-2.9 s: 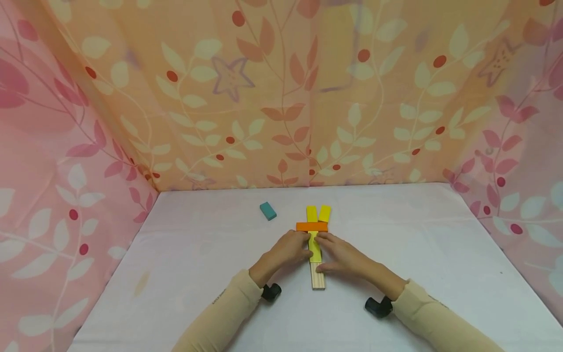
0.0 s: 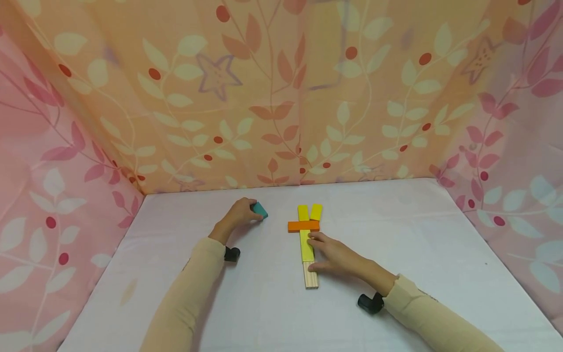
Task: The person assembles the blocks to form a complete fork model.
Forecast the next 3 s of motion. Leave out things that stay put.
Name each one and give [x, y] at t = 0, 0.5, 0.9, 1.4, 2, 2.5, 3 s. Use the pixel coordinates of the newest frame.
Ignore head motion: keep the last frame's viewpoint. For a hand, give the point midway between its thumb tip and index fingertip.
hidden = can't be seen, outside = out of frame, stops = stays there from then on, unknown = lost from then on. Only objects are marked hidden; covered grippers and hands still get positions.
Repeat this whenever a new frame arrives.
teal block: [259, 210] [265, 211] [278, 211] [284, 211] [288, 213] stops
left hand: [258, 210] [264, 211] [278, 212] [284, 212] [287, 211] stops

